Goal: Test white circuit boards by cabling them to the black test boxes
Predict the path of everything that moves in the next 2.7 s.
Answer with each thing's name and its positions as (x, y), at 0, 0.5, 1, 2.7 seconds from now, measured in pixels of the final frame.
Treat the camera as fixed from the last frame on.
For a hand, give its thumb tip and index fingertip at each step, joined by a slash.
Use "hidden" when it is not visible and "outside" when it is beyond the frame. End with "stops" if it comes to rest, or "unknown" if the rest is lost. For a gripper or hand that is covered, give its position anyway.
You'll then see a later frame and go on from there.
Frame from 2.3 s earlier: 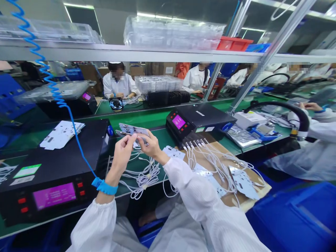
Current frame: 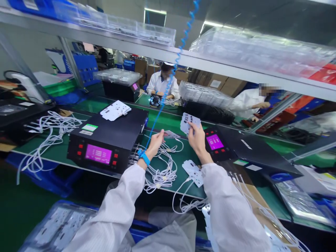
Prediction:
stack of white circuit boards: (190, 124) (178, 137) (188, 134) hidden
left hand: (165, 128)/(168, 136) (173, 132)/(175, 142) (184, 146)/(177, 150) unknown
right hand: (192, 128)/(187, 123) (180, 139)/(174, 135) (190, 133)/(188, 139) unknown

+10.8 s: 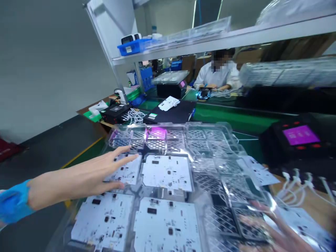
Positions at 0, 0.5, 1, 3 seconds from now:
clear plastic tray: hidden hidden (210, 183) (239, 164)
white circuit board: hidden (177, 155) (207, 140) (179, 141)
white circuit board: hidden hidden (204, 206) (209, 175)
left hand: (120, 180)/(135, 155) (169, 163)/(195, 164) (211, 152)/(221, 146) (174, 147)/(189, 150)

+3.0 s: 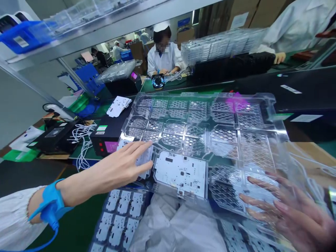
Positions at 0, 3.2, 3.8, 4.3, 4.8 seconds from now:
clear plastic tray: (202, 150) outside hidden hidden hidden
white circuit board: (135, 157) hidden hidden (125, 123) (126, 119)
right hand: (269, 194)/(265, 172) outside unknown

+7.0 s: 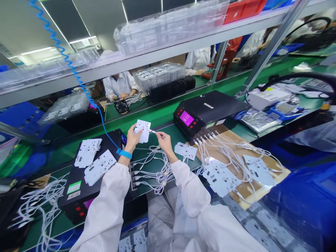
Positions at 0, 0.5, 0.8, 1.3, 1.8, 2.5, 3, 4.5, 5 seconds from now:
white circuit board: (142, 131) (143, 132) (143, 132) (150, 130) (152, 130) (151, 131) (150, 131) (148, 137) (149, 140)
left hand: (142, 130)/(137, 123) (143, 131)/(139, 124) (142, 132)/(139, 125) (149, 135)/(148, 130) (150, 135)/(151, 131) (150, 135)/(150, 133) (149, 136)/(149, 132) (136, 137)/(135, 128) (135, 138)/(134, 128)
right hand: (156, 132)/(155, 134) (157, 133)/(155, 135) (155, 134)/(154, 136) (152, 136)/(151, 138) (153, 134)/(150, 133) (151, 134)/(149, 134) (150, 133)/(147, 133) (144, 147)/(142, 148) (149, 153)/(147, 154)

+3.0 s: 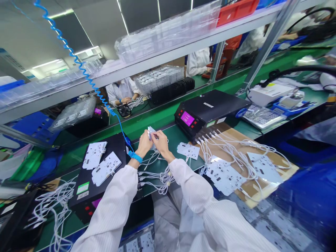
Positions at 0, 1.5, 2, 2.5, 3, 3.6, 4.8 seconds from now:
white circuit board: (152, 132) (150, 138) (152, 142) stops
white circuit board: hidden (137, 130) (140, 131) (143, 135) (143, 132) stops
white test cable: hidden hidden (152, 153) (154, 140) (158, 131) stops
left hand: (152, 137)/(151, 134) (139, 139)/(137, 130) (138, 140)/(137, 130) (140, 135)/(138, 131) (142, 130)/(137, 129) (143, 129)/(135, 126) (144, 129)/(139, 124)
right hand: (152, 134)/(150, 135) (147, 149)/(145, 149) (152, 154)/(150, 155) (149, 143)/(149, 142) (156, 132)/(155, 133) stops

